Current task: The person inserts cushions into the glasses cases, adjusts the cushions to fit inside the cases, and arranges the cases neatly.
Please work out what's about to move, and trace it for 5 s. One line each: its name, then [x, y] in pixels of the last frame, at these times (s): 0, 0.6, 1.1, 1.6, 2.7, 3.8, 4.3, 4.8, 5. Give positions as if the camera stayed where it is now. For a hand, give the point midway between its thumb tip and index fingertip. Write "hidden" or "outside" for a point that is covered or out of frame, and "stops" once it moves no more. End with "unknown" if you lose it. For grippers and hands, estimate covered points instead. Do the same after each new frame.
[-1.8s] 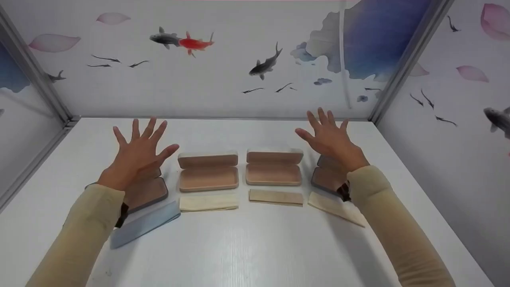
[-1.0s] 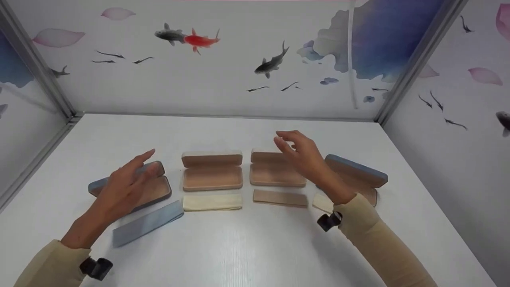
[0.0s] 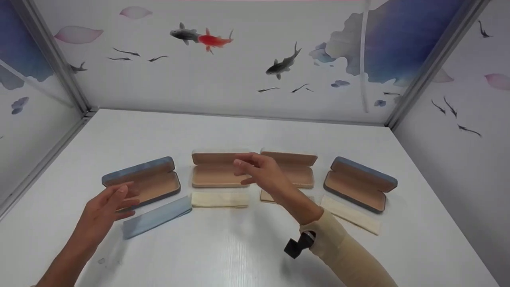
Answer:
folded light blue cloth: [158, 217] [158, 217] [158, 217] [158, 218] [157, 217] [147, 206] [144, 196] [143, 191] [143, 191]
left hand: [137, 183] [121, 203] [118, 222] [126, 225] [135, 223] [123, 211] [120, 202] [123, 197] [121, 196]
right hand: [238, 161] [213, 179] [194, 189] [188, 196] [189, 203] [181, 192] [178, 183] [178, 178] [177, 176]

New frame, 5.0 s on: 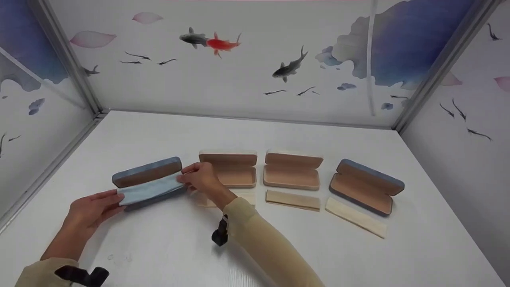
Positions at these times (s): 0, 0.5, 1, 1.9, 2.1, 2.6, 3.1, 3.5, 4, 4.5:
left hand: [130, 194] [128, 195] [126, 195] [129, 196] [128, 196] [128, 197] [116, 192] [116, 179] [121, 180] [124, 183]
right hand: [184, 176] [184, 177] [183, 177] [185, 177] [185, 177] [186, 178] [189, 171] [187, 155] [181, 161] [181, 166]

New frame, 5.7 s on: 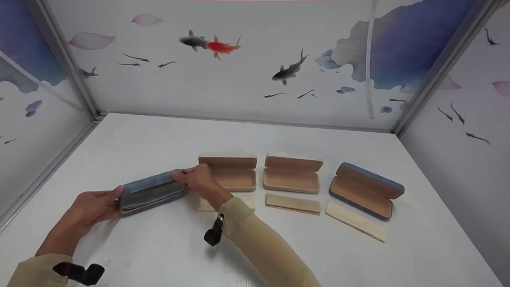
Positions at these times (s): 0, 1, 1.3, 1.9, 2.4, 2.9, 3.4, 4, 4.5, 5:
left hand: [124, 191] [128, 196] [128, 197] [127, 199] [127, 201] [128, 202] [127, 201] [119, 191] [126, 185] [143, 181]
right hand: [181, 175] [182, 179] [184, 179] [185, 180] [185, 182] [185, 183] [184, 180] [185, 174] [186, 175] [197, 178]

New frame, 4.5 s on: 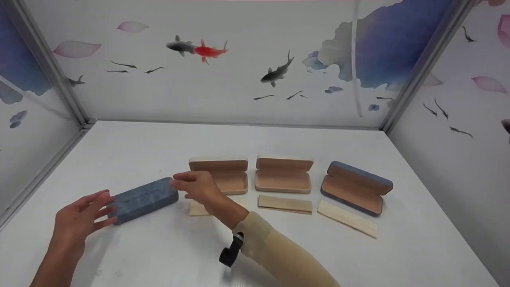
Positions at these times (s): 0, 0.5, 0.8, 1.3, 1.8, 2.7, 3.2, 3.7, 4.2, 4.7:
folded pale yellow cloth: [199, 209] [199, 209] [199, 209] [199, 209] [199, 209] [222, 206] [222, 208] [221, 207] [219, 204] [219, 199]
left hand: [116, 193] [132, 189] [144, 190] [171, 198] [185, 202] [200, 203] [202, 205] [201, 204] [197, 200] [198, 198]
right hand: [176, 180] [188, 183] [199, 184] [221, 189] [240, 188] [248, 200] [249, 205] [249, 206] [246, 201] [246, 197]

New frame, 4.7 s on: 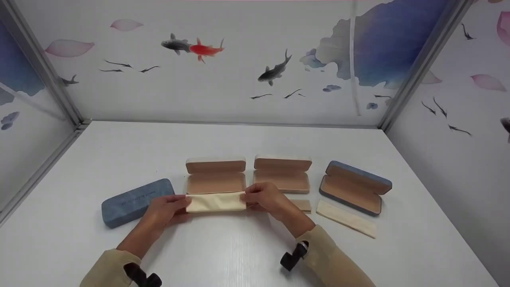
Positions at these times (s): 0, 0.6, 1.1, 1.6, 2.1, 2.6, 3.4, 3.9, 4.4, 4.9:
folded pale yellow cloth: [216, 203] [215, 194] [216, 188] [216, 183] [216, 179] [216, 179] [216, 183] stops
left hand: [195, 199] [193, 190] [194, 183] [195, 178] [196, 175] [196, 175] [196, 177] [187, 171] [190, 163] [193, 162]
right hand: [244, 198] [246, 190] [246, 184] [245, 177] [245, 174] [244, 174] [245, 175] [248, 173] [248, 161] [242, 161]

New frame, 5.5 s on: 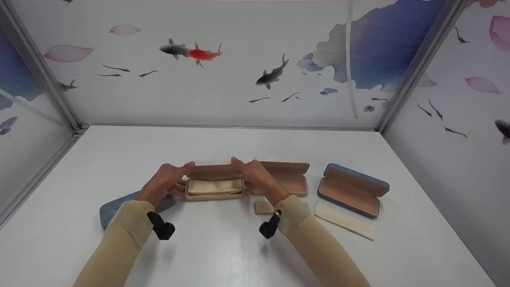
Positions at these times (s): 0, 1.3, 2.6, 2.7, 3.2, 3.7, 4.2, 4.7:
left hand: [193, 169] [193, 171] [195, 176] [195, 177] [195, 179] [196, 183] stops
right hand: [244, 162] [242, 167] [241, 175] [240, 176] [242, 177] [240, 181] stops

